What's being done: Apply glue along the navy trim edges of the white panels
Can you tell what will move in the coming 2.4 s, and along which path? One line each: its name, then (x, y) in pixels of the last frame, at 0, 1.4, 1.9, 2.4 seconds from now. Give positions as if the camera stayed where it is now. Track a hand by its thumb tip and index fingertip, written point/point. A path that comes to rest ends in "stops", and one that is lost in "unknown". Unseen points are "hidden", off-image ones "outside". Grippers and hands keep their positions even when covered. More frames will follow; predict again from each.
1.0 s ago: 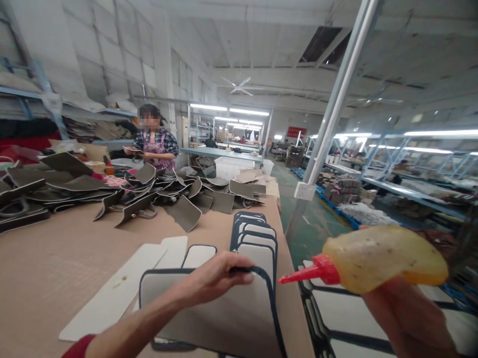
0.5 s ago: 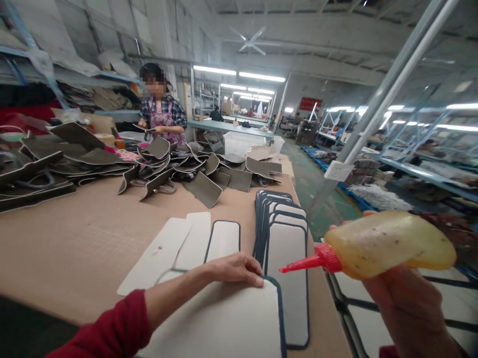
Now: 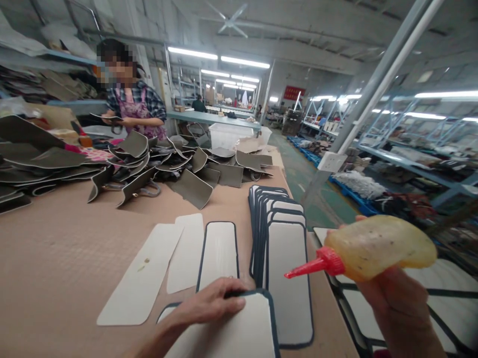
yellow glue bottle with red nozzle: (373, 248) hidden (380, 271) (374, 260)
white panel with navy trim: (220, 336) (218, 311) (208, 309) (198, 288)
left hand: (248, 308)/(254, 306) (267, 333)/(274, 333) (262, 332)/(259, 312) (248, 291)/(245, 276)

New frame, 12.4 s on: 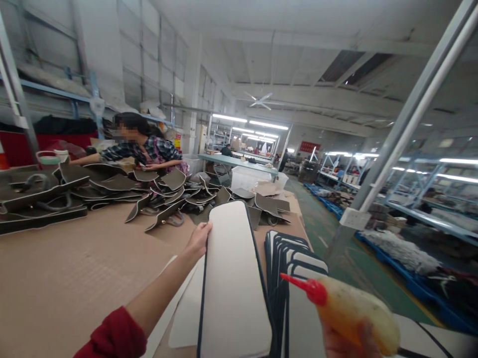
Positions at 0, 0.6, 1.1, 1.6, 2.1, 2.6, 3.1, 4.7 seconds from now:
yellow glue bottle with red nozzle: hidden (344, 272) (345, 322) (352, 354) outside (343, 308) (269, 289) (373, 289)
white panel with navy trim: (233, 278) (226, 298) (225, 301) (225, 285) (226, 267) hidden hidden (210, 308)
left hand: (218, 219)/(211, 227) (238, 228)/(228, 234) (227, 224)/(224, 228) (222, 223)/(223, 224) (206, 222)/(210, 219) unknown

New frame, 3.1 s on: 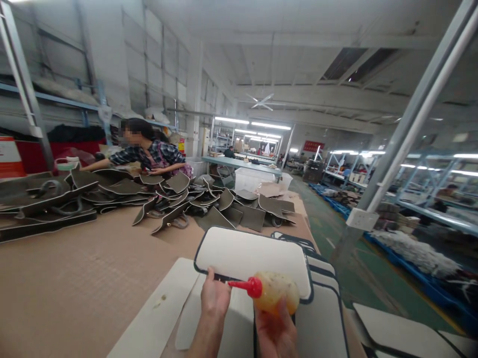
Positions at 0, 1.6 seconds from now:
yellow glue bottle with red nozzle: (273, 291) (381, 292)
right hand: (283, 292)/(279, 282) (385, 296)/(383, 279)

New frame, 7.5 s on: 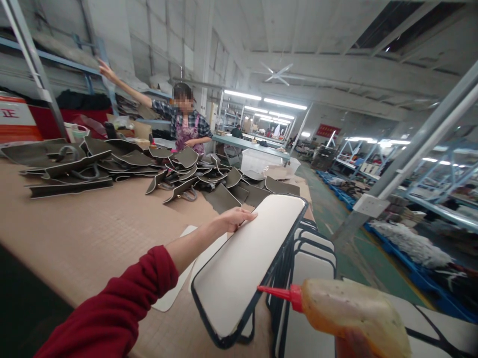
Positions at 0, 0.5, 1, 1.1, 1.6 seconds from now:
yellow glue bottle with red nozzle: hidden (337, 318) (405, 283) (430, 278) (420, 267)
white panel with navy trim: (250, 259) (250, 250) (240, 253) (239, 252) (228, 256)
left hand: (266, 216)/(258, 220) (266, 211)/(255, 216) (258, 217)/(252, 220) (255, 221)/(253, 223) (246, 227)/(250, 227)

